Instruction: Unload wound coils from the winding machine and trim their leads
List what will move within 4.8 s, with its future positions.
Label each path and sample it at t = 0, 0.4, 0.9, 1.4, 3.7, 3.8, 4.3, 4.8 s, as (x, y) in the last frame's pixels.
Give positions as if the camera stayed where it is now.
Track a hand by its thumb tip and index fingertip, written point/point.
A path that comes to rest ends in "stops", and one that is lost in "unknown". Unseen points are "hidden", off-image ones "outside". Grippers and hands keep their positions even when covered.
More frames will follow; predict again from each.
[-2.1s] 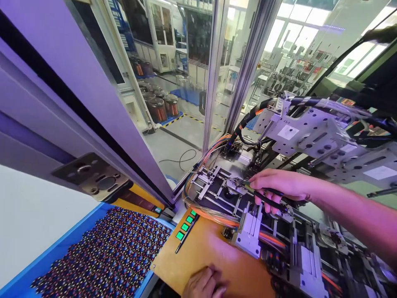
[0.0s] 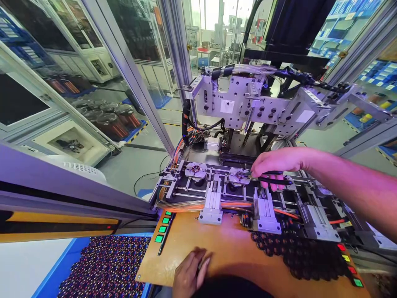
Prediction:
cutting pliers with black and green handles: (265, 179) (264, 178) (332, 182) (324, 184) (364, 222) (348, 271) (237, 244) (236, 242)
left hand: (205, 259)/(207, 253) (205, 260)/(207, 253) (206, 262)/(207, 253) (210, 259)/(201, 253) (213, 261)/(208, 254) (214, 262)/(209, 254) (227, 274)/(230, 260) (197, 255)/(196, 242)
right hand: (253, 180)/(260, 182) (252, 181)/(259, 184) (318, 180)/(328, 189) (312, 191)/(320, 188) outside/(352, 221) outside/(332, 257) (246, 266)/(238, 255) (285, 265)/(272, 253)

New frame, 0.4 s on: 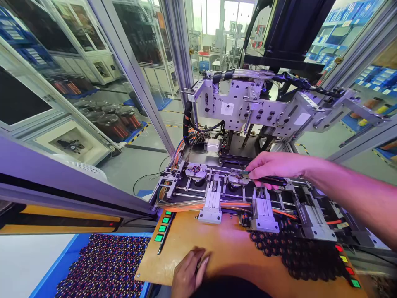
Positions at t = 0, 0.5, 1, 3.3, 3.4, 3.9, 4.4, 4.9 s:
cutting pliers with black and green handles: (263, 178) (328, 182) (322, 185) (360, 220) (345, 268) (237, 244) stops
left hand: (205, 258)/(207, 252) (205, 261)/(207, 252) (209, 258)/(201, 252) (212, 259)/(208, 253) (214, 260)/(209, 253) (226, 273)/(229, 259) (197, 252)/(196, 240) (197, 175)/(198, 167)
right hand: (251, 180)/(257, 183) (314, 179)/(324, 188) (309, 190)/(317, 188) (394, 251)/(347, 219) outside/(327, 252) (245, 265)/(237, 254) (283, 262)/(270, 251) (240, 182)/(239, 176)

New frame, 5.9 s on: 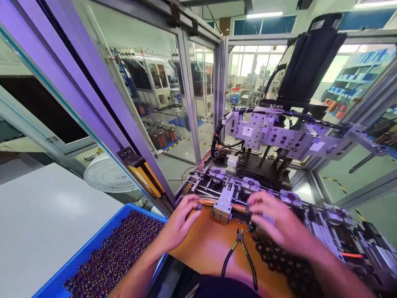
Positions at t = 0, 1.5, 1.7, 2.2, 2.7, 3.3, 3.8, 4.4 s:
copper-wound stator coil: (199, 206) (204, 232) stops
copper-wound stator coil: (249, 209) (211, 235) stops
copper-wound stator coil: (290, 197) (292, 197) (290, 196) (287, 209) (199, 248) (206, 242) (201, 240) (201, 240)
copper-wound stator coil: (338, 214) (337, 215) (335, 214) (353, 225) (215, 262) (211, 243) (207, 244) (207, 244)
bare black stator core: hidden hidden hidden hidden hidden hidden (264, 261) (237, 281)
left hand: (200, 211)/(203, 212) (291, 202)/(291, 196) (291, 204)/(291, 199) (289, 215)/(288, 215) (198, 253)/(201, 254) (215, 243)/(215, 232) (208, 264)/(206, 242) (239, 291)/(243, 270)
right hand: (250, 216)/(245, 217) (332, 217)/(333, 213) (330, 217)/(332, 214) (355, 233)/(349, 232) (217, 266)/(214, 267) (268, 284)/(263, 275) (265, 266)/(259, 263) (242, 289)/(238, 289)

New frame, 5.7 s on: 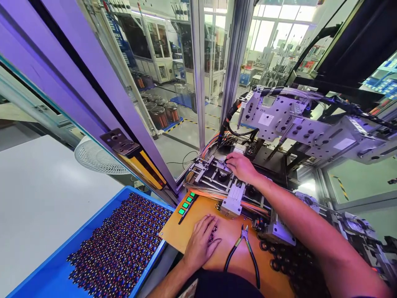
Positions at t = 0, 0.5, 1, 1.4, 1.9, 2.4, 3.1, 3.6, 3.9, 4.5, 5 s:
bare black stator core: hidden hidden hidden hidden hidden (282, 274) outside (279, 186) (266, 178) stops
left hand: (218, 238)/(218, 220) (218, 238)/(217, 220) (218, 244)/(212, 219) (227, 184)/(226, 169) (231, 177)/(231, 166) (244, 272)/(247, 248) outside/(270, 286) (213, 236)/(208, 218) (209, 232)/(201, 215) stops
right hand: (224, 165)/(225, 164) (223, 166)/(225, 164) (240, 172)/(229, 166) (299, 246)/(298, 231) (299, 293)/(291, 277) (280, 278)/(271, 273) outside (277, 191)/(275, 193) (263, 181)/(264, 180) (260, 182)/(263, 183) (260, 183)/(263, 183)

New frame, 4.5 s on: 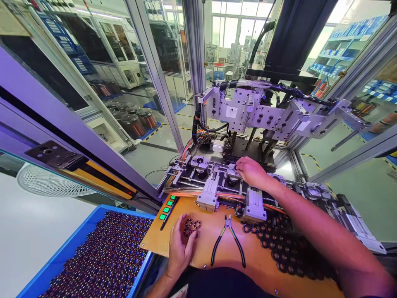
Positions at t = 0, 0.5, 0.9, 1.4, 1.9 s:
left hand: (192, 231)/(182, 215) (192, 230)/(184, 215) (192, 229)/(183, 214) (196, 218)/(192, 200) (240, 185)/(242, 172)
right hand: (234, 172)/(237, 171) (234, 172)/(237, 172) (245, 176)/(235, 172) (263, 179)/(251, 167) (290, 270)/(283, 253)

